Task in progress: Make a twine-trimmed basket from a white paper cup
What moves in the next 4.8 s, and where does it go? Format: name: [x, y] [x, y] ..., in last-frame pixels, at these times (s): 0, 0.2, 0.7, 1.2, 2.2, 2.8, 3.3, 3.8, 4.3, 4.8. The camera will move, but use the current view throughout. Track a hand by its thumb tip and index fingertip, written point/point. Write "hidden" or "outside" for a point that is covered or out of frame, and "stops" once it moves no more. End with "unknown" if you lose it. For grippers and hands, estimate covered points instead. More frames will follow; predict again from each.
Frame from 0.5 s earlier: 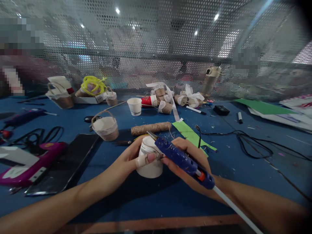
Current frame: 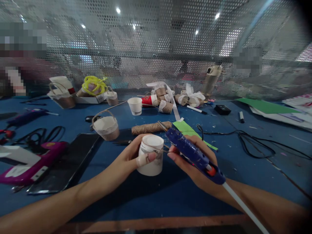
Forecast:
white printed paper cup: [151, 155] [151, 156] [151, 158] [153, 160] [153, 161] [153, 161] [153, 160] [153, 159] [146, 158] [145, 154]
blue hot glue gun: [194, 154] [195, 152] [193, 142] [190, 141] [191, 141] [192, 144] [190, 144] [191, 146] [189, 140] [210, 173]
left hand: [157, 153]/[158, 140] [157, 153]/[157, 140] [158, 156]/[158, 142] [158, 159]/[159, 144] [159, 163]/[160, 145] [160, 163]/[160, 144] [160, 166]/[159, 146] [160, 164]/[160, 143] [142, 158]/[152, 138] [144, 151]/[151, 137]
right hand: [172, 157]/[177, 151] [172, 154]/[177, 148] [171, 149]/[175, 150] [169, 149]/[174, 152] [169, 150]/[174, 149] [170, 150]/[176, 148] [169, 150]/[175, 149] [170, 153]/[175, 149] [174, 146]/[179, 143] [178, 176]/[186, 169]

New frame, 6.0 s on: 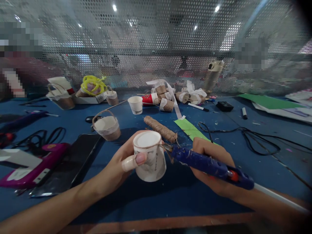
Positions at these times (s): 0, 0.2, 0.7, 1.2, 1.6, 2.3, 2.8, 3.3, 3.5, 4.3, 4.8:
white printed paper cup: [149, 156] [149, 154] [148, 155] [148, 155] [148, 154] [148, 153] [151, 160] [155, 177] [155, 180] [154, 172] [152, 157]
blue hot glue gun: [211, 167] [211, 168] [210, 170] [211, 170] [209, 168] [205, 160] [191, 138] [166, 126] [161, 128] [175, 124] [221, 158]
left hand: [146, 153]/[156, 139] [147, 154]/[154, 136] [147, 155]/[156, 137] [145, 157]/[155, 135] [144, 156]/[152, 136] [146, 151]/[153, 135] [151, 156]/[161, 146] [156, 176]/[177, 159] [156, 178]/[178, 159] [155, 172]/[172, 158] [150, 148]/[163, 143]
right hand: [190, 164]/[204, 170] [189, 166]/[205, 170] [190, 167]/[208, 170] [190, 167]/[210, 169] [190, 165]/[209, 168] [192, 160]/[209, 165] [187, 144]/[191, 144] [174, 131]/[171, 125] [171, 129]/[167, 125] [175, 130]/[176, 128] [198, 157]/[209, 161]

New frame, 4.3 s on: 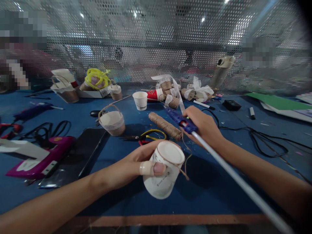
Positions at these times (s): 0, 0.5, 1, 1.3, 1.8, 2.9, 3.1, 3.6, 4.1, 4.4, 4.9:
white printed paper cup: [163, 170] [161, 154] [160, 153] stops
blue hot glue gun: [182, 122] [233, 159] [225, 167] [227, 169] [226, 166] [227, 165] [227, 166] [225, 165] [225, 164] [226, 163] [230, 156]
left hand: [166, 171]/[180, 156] [160, 145]/[172, 140] [158, 147]/[169, 137] [159, 149]/[166, 136] [158, 149]/[166, 136] [156, 146]/[165, 135] [154, 145]/[166, 135] [154, 144]/[163, 133] [153, 142]/[164, 133] stops
right hand: [182, 127]/[184, 125] [208, 156]/[220, 161] [202, 162]/[219, 165] [203, 163]/[221, 166] [204, 162]/[223, 166] [205, 161]/[224, 165] [205, 160]/[225, 164] [205, 161]/[223, 164] [206, 160]/[225, 164] [207, 161]/[226, 165] [208, 154]/[222, 160]

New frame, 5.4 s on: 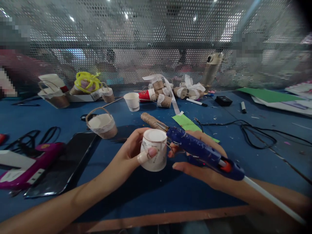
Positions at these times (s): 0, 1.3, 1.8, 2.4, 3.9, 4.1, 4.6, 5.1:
white printed paper cup: [154, 150] [158, 158] [159, 159] [158, 162] [161, 165] [157, 163] [155, 159] [150, 158]
blue hot glue gun: [204, 152] [201, 143] [202, 143] [202, 143] [195, 138] [199, 140] [201, 142] [208, 144]
left hand: [157, 148]/[156, 135] [163, 156]/[164, 140] [165, 157]/[165, 140] [159, 157]/[167, 143] [163, 165]/[166, 145] [160, 157]/[165, 145] [160, 157]/[166, 145] [148, 158]/[160, 142]
right hand: [175, 168]/[180, 146] [178, 153]/[184, 148] [179, 152]/[184, 148] [179, 153]/[184, 148] [175, 152]/[182, 149] [175, 151]/[181, 148] [175, 156]/[185, 152] [183, 153]/[192, 150]

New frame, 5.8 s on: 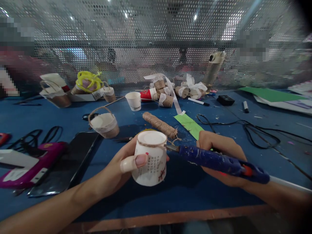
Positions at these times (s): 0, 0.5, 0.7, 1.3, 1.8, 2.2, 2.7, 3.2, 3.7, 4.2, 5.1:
left hand: [145, 158]/[160, 143] [145, 162]/[157, 140] [146, 162]/[158, 140] [144, 159]/[156, 140] [141, 158]/[152, 135] [142, 157]/[154, 139] [143, 157]/[153, 138] [144, 157]/[155, 138] [145, 158]/[154, 137] [147, 159]/[157, 138] [149, 155]/[157, 137]

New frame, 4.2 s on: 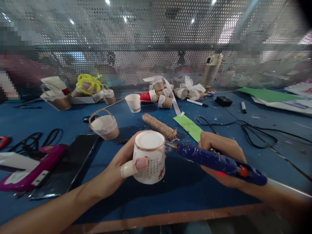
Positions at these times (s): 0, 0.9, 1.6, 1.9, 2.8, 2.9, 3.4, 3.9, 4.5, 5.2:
left hand: [147, 159]/[157, 139] [149, 156]/[157, 138] [152, 154]/[157, 139] [148, 154]/[157, 138] [149, 154]/[159, 141] [149, 154]/[159, 142] [148, 151]/[160, 142] [148, 151]/[158, 141] [145, 151]/[159, 144] [145, 153]/[157, 142]

